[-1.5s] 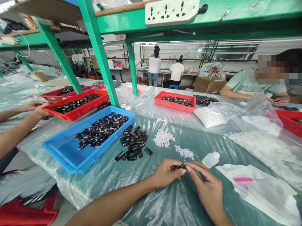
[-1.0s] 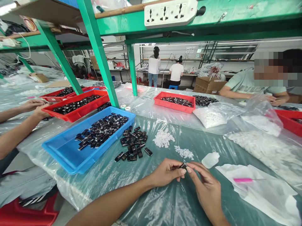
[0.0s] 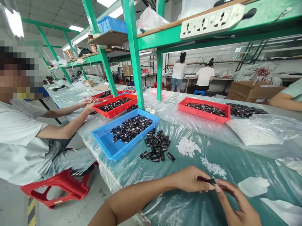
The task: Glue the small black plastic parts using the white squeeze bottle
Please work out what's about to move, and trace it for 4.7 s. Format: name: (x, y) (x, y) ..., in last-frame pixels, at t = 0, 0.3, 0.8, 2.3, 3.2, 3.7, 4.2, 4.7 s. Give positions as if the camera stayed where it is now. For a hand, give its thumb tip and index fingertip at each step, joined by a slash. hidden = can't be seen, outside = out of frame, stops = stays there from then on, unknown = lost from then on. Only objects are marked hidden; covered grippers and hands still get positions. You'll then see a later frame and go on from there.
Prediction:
small black plastic part: (209, 181) (198, 170) hidden hidden hidden hidden hidden hidden
small black plastic part: hidden hidden hidden hidden hidden (177, 139) (173, 151) (172, 156)
left hand: (217, 190)/(220, 191) (202, 175)/(209, 170) (146, 120)/(144, 114) (202, 153)/(205, 156) (161, 141)/(164, 139) (178, 138)/(179, 140) (180, 147)/(175, 152) (163, 138)/(164, 132)
right hand: (217, 189)/(218, 182) (222, 189)/(223, 180) (213, 193)/(210, 183) (214, 191)/(209, 183) (212, 194)/(207, 185) (212, 194)/(206, 186) stops

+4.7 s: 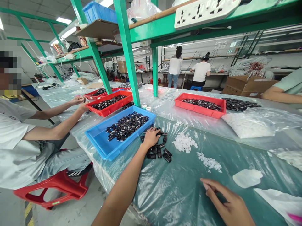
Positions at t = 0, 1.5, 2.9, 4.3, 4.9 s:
small black plastic part: hidden hidden (171, 133) (178, 138) (185, 146)
left hand: (160, 135)/(160, 129) (161, 136)/(161, 136) (171, 131)/(172, 131) (177, 134)/(180, 134) (188, 146)/(191, 144)
right hand: (207, 190)/(201, 181) (206, 191)/(200, 182) (205, 190)/(199, 181) (206, 189)/(200, 182) (261, 182)/(272, 165)

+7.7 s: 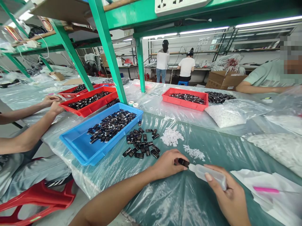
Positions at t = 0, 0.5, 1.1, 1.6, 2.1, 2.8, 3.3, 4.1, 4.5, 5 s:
white squeeze bottle: (209, 175) (208, 174) (210, 174) (210, 174) (210, 171) (214, 172) (212, 175) (213, 176) (212, 179) (215, 175)
right hand: (206, 175)/(206, 170) (205, 175)/(205, 168) (207, 175)/(207, 168) (209, 175)/(208, 168) (211, 170)/(208, 165) (217, 171)/(211, 166) (209, 176)/(209, 169) (211, 175)/(209, 169) (207, 180)/(209, 172) (214, 174)/(212, 169)

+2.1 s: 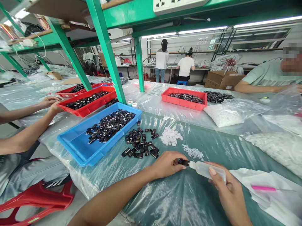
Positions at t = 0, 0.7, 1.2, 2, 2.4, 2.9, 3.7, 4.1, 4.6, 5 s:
white squeeze bottle: (209, 171) (212, 171) (211, 175) (211, 175) (211, 178) (214, 174) (213, 173) (216, 170) (224, 158) (227, 161)
small black plastic part: (183, 162) (183, 160) (185, 164) (185, 164) (185, 164) (185, 163) (184, 164) (187, 164) (187, 164) (189, 168)
left hand: (188, 169)/(190, 162) (190, 169)/(189, 162) (190, 171)/(190, 164) (190, 171)/(190, 164) (190, 171)/(191, 163) (190, 169)/(194, 164) (189, 169)/(194, 165) (190, 169)/(195, 166) (193, 171)/(194, 168) (195, 177)/(195, 172)
right hand: (210, 170)/(206, 164) (215, 171)/(209, 165) (208, 176)/(208, 168) (209, 174)/(208, 168) (206, 179)/(207, 171) (212, 173)/(210, 168) (212, 172)/(209, 167) (222, 168)/(212, 163) (222, 162)/(225, 154) (230, 161)/(245, 154)

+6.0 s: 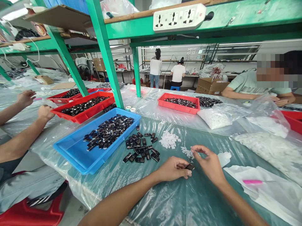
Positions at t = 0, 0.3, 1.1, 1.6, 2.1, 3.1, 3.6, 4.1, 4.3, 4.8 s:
small black plastic part: (190, 167) (190, 167) (192, 170) (192, 170) (193, 167) (188, 164) (189, 166) (189, 165) (189, 164) (184, 159)
tiny white plastic piece: (192, 151) (197, 159) (194, 165) (193, 164) (195, 166) hidden hidden hidden hidden hidden
left hand: (196, 175)/(196, 172) (195, 173)/(196, 171) (192, 172)/(197, 169) (192, 174)/(194, 175) (195, 171)/(199, 174) (191, 169)/(195, 162) (194, 172)/(193, 165) (195, 169)/(197, 165) (194, 169)/(197, 164) (187, 164)/(189, 158)
right hand: (193, 150)/(192, 148) (201, 161)/(198, 158) (197, 165)/(192, 164) (197, 166)/(194, 165) (201, 164)/(193, 163) (200, 163)/(197, 160) (198, 167)/(195, 163) (197, 170)/(194, 163) (197, 170)/(193, 164) (193, 170)/(192, 161)

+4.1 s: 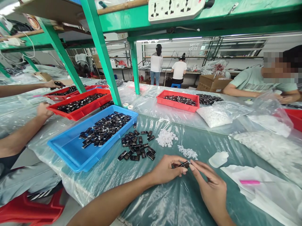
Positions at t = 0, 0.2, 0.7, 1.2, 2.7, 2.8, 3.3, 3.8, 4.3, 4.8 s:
small black plastic part: (184, 164) (184, 164) (180, 158) hidden hidden hidden hidden hidden hidden hidden
small black plastic part: hidden hidden hidden hidden (162, 135) (163, 136) (158, 138) (162, 141) (166, 145) (166, 147)
left hand: (189, 169)/(193, 164) (189, 169)/(193, 164) (182, 163)/(185, 157) (123, 116)/(119, 107) (165, 142)/(164, 135) (166, 143)/(166, 136) (161, 143)/(161, 137) (166, 148)/(165, 140) (168, 148)/(167, 144) (166, 147)/(170, 142)
right hand: (193, 169)/(190, 162) (192, 170)/(189, 163) (188, 169)/(188, 160) (189, 172)/(186, 164) (186, 174)/(182, 167) (185, 174)/(182, 167) (187, 174)/(182, 167) (187, 174)/(180, 168) (189, 173)/(183, 167) (190, 173)/(184, 167)

